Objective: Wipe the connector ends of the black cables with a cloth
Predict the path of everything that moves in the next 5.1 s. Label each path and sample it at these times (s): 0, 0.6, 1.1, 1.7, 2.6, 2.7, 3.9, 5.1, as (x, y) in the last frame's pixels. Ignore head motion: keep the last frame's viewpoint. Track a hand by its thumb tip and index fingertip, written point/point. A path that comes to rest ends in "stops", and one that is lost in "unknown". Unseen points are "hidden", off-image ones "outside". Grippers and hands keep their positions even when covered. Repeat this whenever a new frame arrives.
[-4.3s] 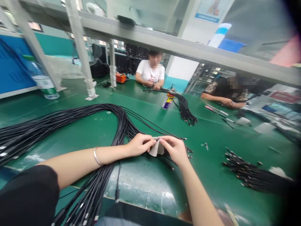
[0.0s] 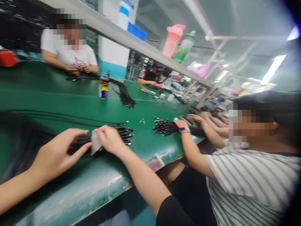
small grey-white cloth: (95, 143) (116, 126) (115, 125) (108, 132) (97, 137) (94, 137) (93, 134) (95, 136)
black cable with connector: (87, 137) (111, 154) stops
black cable with connector: hidden hidden hidden (89, 130) (78, 128) (75, 125) (66, 122) (89, 136)
left hand: (87, 143)/(86, 132) (66, 174)/(82, 164) (98, 145)/(103, 146) (89, 133)/(91, 142) (92, 136)/(82, 140) (88, 134)/(78, 139) (82, 126)/(72, 132) (94, 134)/(81, 149)
right hand: (95, 130)/(95, 135) (117, 117)/(119, 123) (118, 116)/(118, 121) (109, 117)/(109, 122) (104, 121)/(96, 126) (103, 121)/(93, 129) (101, 128)/(102, 123) (101, 128)/(103, 124)

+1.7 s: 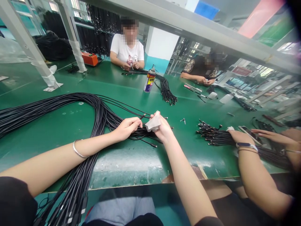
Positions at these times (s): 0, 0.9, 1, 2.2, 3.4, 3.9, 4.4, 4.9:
small grey-white cloth: (153, 124) (145, 126) (143, 125) (142, 122) (144, 124) (146, 129) stops
black cable with connector: (141, 118) (134, 114) (132, 112) (126, 108) (140, 123) (141, 127) (141, 124) (140, 118)
left hand: (142, 120)/(140, 128) (143, 124)/(134, 125) (141, 121)/(132, 123) (136, 113)/(128, 116) (144, 123)/(133, 132) (144, 126)/(132, 135) (143, 129)/(141, 124) (137, 121)/(136, 121)
right hand: (157, 110)/(154, 115) (152, 113)/(144, 116) (152, 113)/(142, 118) (150, 118)/(150, 114) (151, 119)/(151, 115) (146, 119)/(146, 121) (148, 117)/(147, 120) (148, 118)/(144, 120)

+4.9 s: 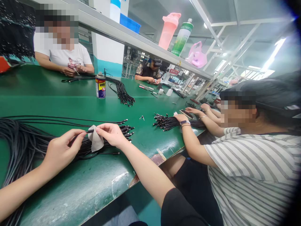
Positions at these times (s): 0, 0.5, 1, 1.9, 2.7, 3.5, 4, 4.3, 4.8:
small grey-white cloth: (96, 139) (96, 140) (96, 141) (89, 143) (92, 142) (90, 143) (93, 144) stops
black cable with connector: (88, 132) (90, 134) (90, 135) (83, 135) (84, 134) (84, 135) (87, 137) stops
left hand: (84, 136)/(85, 136) (87, 137)/(88, 138) (87, 136)/(88, 140) (85, 130)/(75, 143) (84, 132)/(85, 141) (86, 138)/(90, 133) (87, 140)/(92, 134) stops
right hand: (95, 129)/(95, 132) (98, 134)/(98, 133) (97, 134)/(99, 134) (94, 136)/(91, 138) (95, 134)/(93, 136) (90, 133)/(93, 136) (93, 134)/(96, 137) (92, 134)/(95, 137) (94, 136)/(97, 136)

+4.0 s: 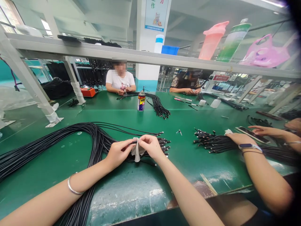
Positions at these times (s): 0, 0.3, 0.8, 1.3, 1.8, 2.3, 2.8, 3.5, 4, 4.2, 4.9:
small grey-white cloth: (137, 150) (137, 150) (137, 152) (137, 149) (137, 149) (136, 145) (137, 144) (140, 138) (139, 138) (132, 143) (133, 142)
black cable with connector: (134, 143) (134, 143) (134, 143) (134, 142) (134, 143) (134, 143) (132, 139) (133, 137) (135, 171) stops
left hand: (133, 145)/(137, 140) (134, 145)/(137, 141) (134, 146)/(137, 142) (133, 146)/(136, 141) (133, 145)/(133, 146) (134, 143)/(131, 152) (131, 138)/(128, 150) (135, 142)/(133, 150) (137, 139)/(138, 137) (132, 133)/(132, 137) (134, 138)/(133, 134)
right hand: (138, 141)/(139, 144) (137, 141)/(138, 144) (138, 143)/(140, 143) (138, 142)/(139, 143) (139, 143)/(139, 144) (139, 144)/(139, 143) (140, 137)/(140, 138) (146, 132)/(144, 132) (145, 131)/(141, 131) (144, 131)/(137, 134) (137, 143)/(137, 139)

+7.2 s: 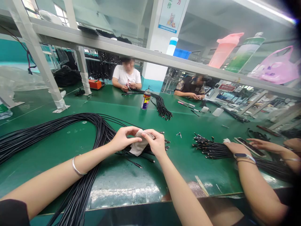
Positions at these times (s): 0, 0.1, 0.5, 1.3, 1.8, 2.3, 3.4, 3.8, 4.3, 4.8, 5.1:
small grey-white cloth: (140, 144) (139, 144) (136, 142) (138, 144) (139, 144) (139, 145) (143, 142) (141, 141) (142, 136) (139, 140) (140, 138)
left hand: (143, 140)/(143, 132) (142, 137)/(142, 132) (141, 132)/(139, 133) (142, 136)/(140, 135) (143, 135)/(142, 135) (144, 138)/(143, 136) (142, 138)/(141, 141) (143, 136)/(140, 141) (139, 133)/(138, 133) (136, 133)/(138, 136) (136, 124)/(144, 131)
right hand: (143, 133)/(142, 134) (143, 134)/(142, 134) (143, 135)/(142, 133) (144, 133)/(143, 135) (144, 135)/(142, 134) (145, 134)/(144, 135) (143, 135)/(140, 135) (144, 133)/(141, 134) (148, 135)/(145, 133) (147, 132)/(144, 134) (147, 129)/(145, 137)

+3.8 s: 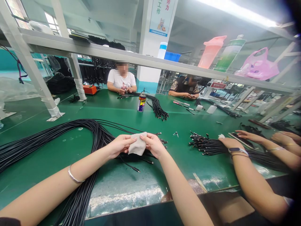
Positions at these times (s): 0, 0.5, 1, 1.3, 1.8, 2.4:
small grey-white cloth: (138, 144) (138, 138) (136, 142) (137, 141) (135, 120) (128, 117)
left hand: (139, 138)/(137, 144) (135, 136)/(135, 136) (132, 136)/(134, 139) (132, 128)/(140, 134) (136, 116)/(137, 118) (127, 112)/(128, 112)
right hand: (140, 136)/(138, 136) (144, 137)/(141, 135) (143, 134)/(140, 136) (143, 132)/(142, 139) (143, 117)/(142, 118) (139, 98)/(149, 92)

